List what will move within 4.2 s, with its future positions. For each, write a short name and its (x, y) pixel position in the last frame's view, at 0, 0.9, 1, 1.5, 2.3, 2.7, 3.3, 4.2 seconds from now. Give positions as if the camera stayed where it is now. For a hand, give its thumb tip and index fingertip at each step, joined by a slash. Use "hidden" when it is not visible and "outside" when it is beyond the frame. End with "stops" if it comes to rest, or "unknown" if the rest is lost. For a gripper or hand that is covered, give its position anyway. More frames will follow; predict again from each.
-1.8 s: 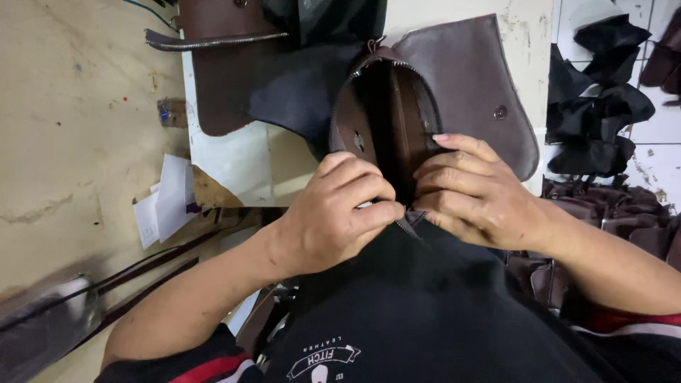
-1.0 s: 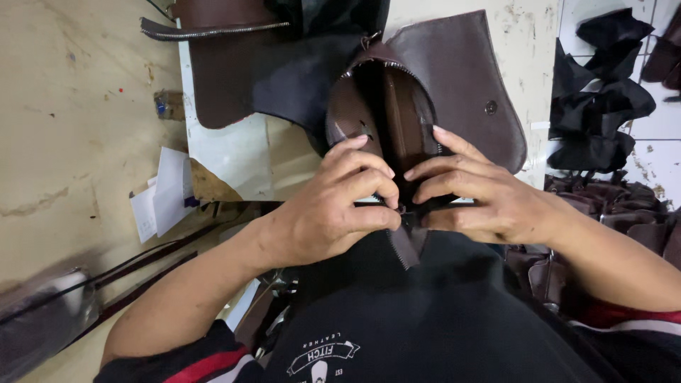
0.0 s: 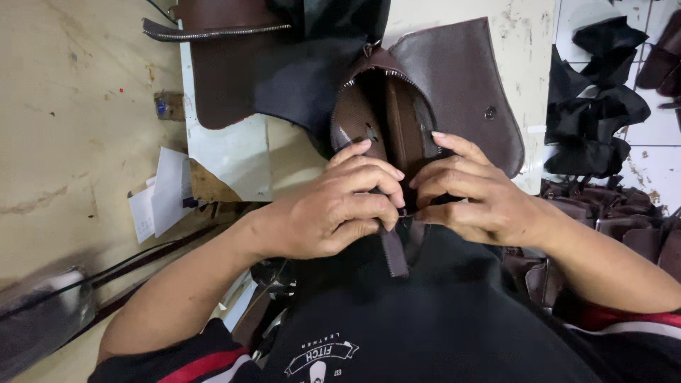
left hand: (383, 221)/(387, 233) (389, 208)/(395, 217) (386, 204)/(392, 220) (384, 206)/(392, 223) (385, 208)/(394, 222) (387, 208)/(396, 221) (389, 212)/(398, 218) (397, 211)/(412, 211)
right hand: (435, 220)/(419, 220) (429, 223)/(421, 220) (428, 225)/(422, 222) (425, 220)/(431, 222) (427, 221)/(433, 220) (425, 218)/(432, 218) (428, 222)/(429, 221) (433, 218)/(442, 217)

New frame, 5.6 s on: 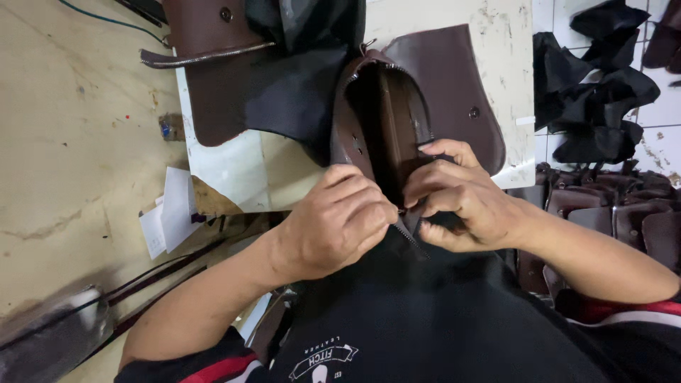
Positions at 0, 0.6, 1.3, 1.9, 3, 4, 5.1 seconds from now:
brown leather zipper pouch with flap: (399, 121) (398, 121) (399, 121) (398, 122) (398, 119) (416, 138) (433, 126)
black fabric lining: (317, 26) (317, 26) (317, 26) (317, 26) (317, 26) (317, 26) (282, 18)
black fabric lining: (292, 100) (292, 100) (292, 100) (292, 100) (292, 100) (292, 100) (310, 134)
left hand: (392, 211)/(390, 215) (394, 211)/(393, 214) (401, 214)/(399, 216) (392, 211)/(392, 219) (395, 208)/(400, 211) (359, 108)/(367, 65) (297, 118)/(299, 114)
right hand: (419, 230)/(424, 211) (416, 231)/(417, 216) (417, 222)/(420, 212) (415, 219)/(409, 210) (420, 217)/(404, 203) (416, 268)/(413, 178) (324, 22)/(330, 25)

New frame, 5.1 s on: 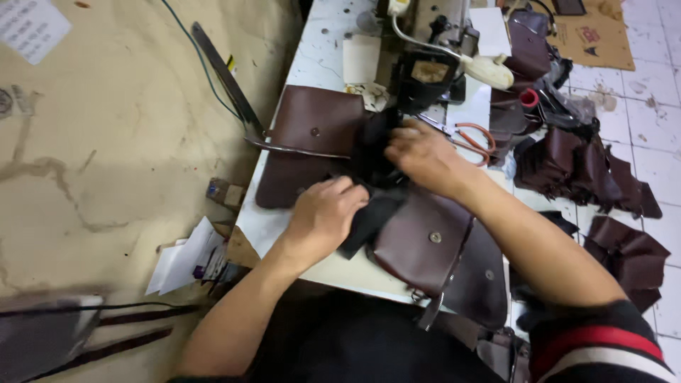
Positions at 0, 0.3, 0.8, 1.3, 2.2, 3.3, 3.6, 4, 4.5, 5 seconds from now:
brown leather zipper pouch with flap: (436, 247) (436, 247) (436, 247) (439, 245) (441, 237) (439, 228) (440, 223) (431, 219) (421, 226) (416, 227)
black fabric lining: (375, 147) (540, 155) (608, 257) (589, 260) (544, 267) (463, 248) (474, 245) (474, 231) (453, 246) (468, 253)
black fabric lining: (367, 216) (343, 112) (381, 120) (363, 140) stops
left hand: (364, 202)/(363, 201) (325, 112)/(327, 112) (375, 151)/(380, 141) (458, 190)/(438, 183) (433, 212)/(431, 196) (432, 280)/(418, 210) (448, 273)/(448, 244) (446, 208)/(447, 211) (426, 221)/(430, 222) (433, 305)/(432, 298)
right hand: (393, 157)/(394, 159) (534, 175)/(553, 156) (631, 292)/(651, 274) unknown

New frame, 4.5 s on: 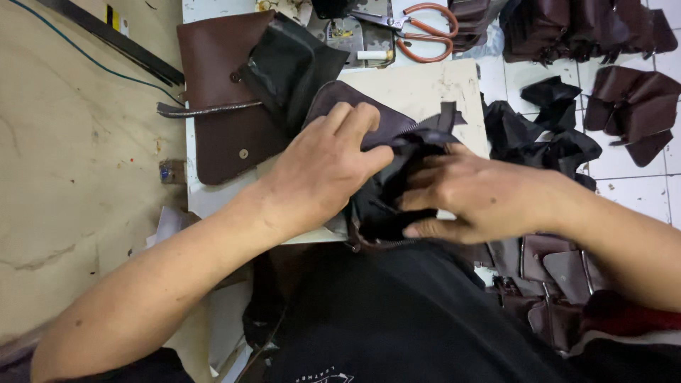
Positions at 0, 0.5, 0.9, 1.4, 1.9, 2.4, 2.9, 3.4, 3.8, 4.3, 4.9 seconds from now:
brown leather zipper pouch with flap: (378, 160) (371, 163) (392, 155) (426, 170) (428, 163) (421, 153) (416, 153) (422, 159) (424, 156) (423, 159) (431, 155)
black fabric lining: (399, 186) (418, 188) (449, 165) (489, 157) (487, 148) (480, 145) (480, 126) (484, 133) (485, 144) (486, 142) (496, 136)
left hand: (367, 161)/(369, 162) (389, 257)/(387, 250) (432, 232)/(414, 217) (484, 236)/(456, 194) (465, 229)/(459, 205) (455, 218)/(440, 191) (482, 207)/(444, 186) (459, 218)/(447, 204) (462, 241)/(455, 188) (462, 216)/(475, 211) (474, 217)/(469, 207)
right hand: (408, 244)/(409, 224) (433, 234)/(436, 234) (467, 211)/(451, 219) (496, 210)/(478, 194) (492, 195)/(483, 195) (482, 201)/(467, 179) (492, 181)/(477, 173) (492, 184)/(482, 184) (485, 198)/(472, 195) (507, 204)/(485, 196) (498, 214)/(493, 202)

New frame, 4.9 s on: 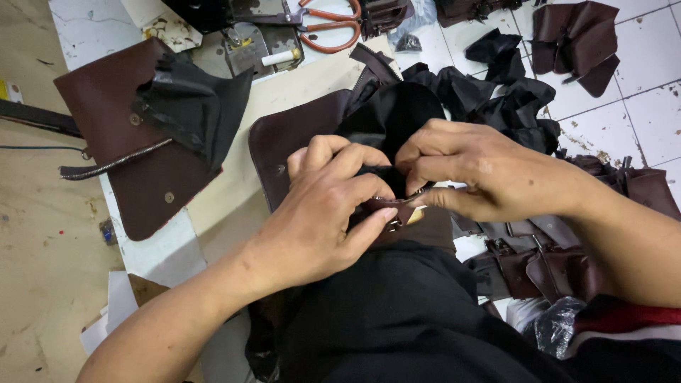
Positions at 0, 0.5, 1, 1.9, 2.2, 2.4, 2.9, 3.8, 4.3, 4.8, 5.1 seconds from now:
brown leather zipper pouch with flap: (340, 157) (347, 149) (342, 143) (340, 143) (342, 144) (343, 143) (335, 146) (336, 148) (339, 147) (335, 150) (330, 153)
black fabric lining: (394, 122) (400, 106) (396, 104) (394, 99) (396, 100) (398, 98) (392, 106) (391, 105) (390, 103) (383, 105) (378, 105)
left hand: (395, 216)/(390, 205) (398, 191)/(376, 182) (396, 192)/(366, 174) (397, 184)/(390, 171) (398, 182)/(392, 171) (397, 183)/(387, 174) (392, 174)/(389, 184) (387, 182)/(389, 186) (390, 189)/(382, 180) (380, 187)/(382, 180) (378, 186)/(375, 183)
right hand: (416, 207)/(412, 193) (427, 184)/(420, 176) (413, 185)/(412, 179) (412, 184)/(415, 177) (408, 181)/(413, 176) (410, 185)/(413, 179) (411, 198)/(404, 191) (406, 192)/(407, 184) (402, 185)/(404, 177) (393, 187)/(392, 174) (387, 187)/(385, 172)

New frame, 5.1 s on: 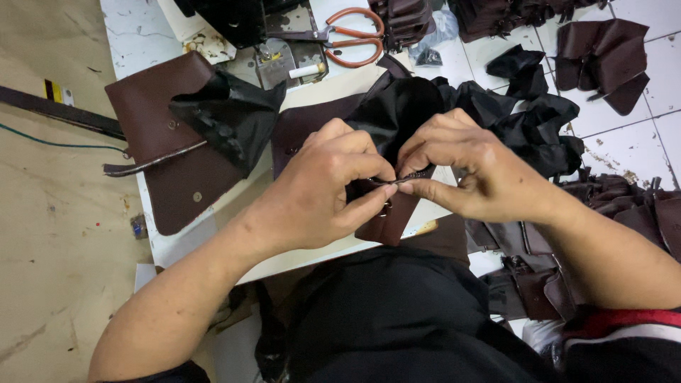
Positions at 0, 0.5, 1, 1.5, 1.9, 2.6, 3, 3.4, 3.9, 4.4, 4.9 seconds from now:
brown leather zipper pouch with flap: (349, 160) (344, 159) (341, 157) (340, 158) (340, 158) (338, 159) (341, 156) (343, 153) (347, 147) (342, 149) (342, 138)
black fabric lining: (396, 117) (390, 117) (387, 117) (388, 123) (383, 125) (382, 123) (382, 122) (382, 121) (387, 122) (393, 131) (398, 144)
left hand: (392, 192)/(390, 189) (384, 189)/(382, 186) (384, 190)/(391, 178) (388, 196)/(389, 185) (384, 199)/(388, 187) (389, 192)/(391, 181) (387, 187)/(392, 180) (384, 181)/(389, 177) (380, 180)/(384, 174) (385, 187)/(385, 179) (379, 189)/(383, 196)
right hand: (402, 194)/(400, 179) (407, 190)/(406, 180) (403, 189)/(401, 176) (425, 181)/(397, 168) (416, 181)/(403, 183) (420, 177)/(402, 179) (419, 175)/(401, 181) (418, 170)/(404, 178) (428, 181)/(397, 174) (411, 180)/(406, 174) (420, 187)/(419, 187)

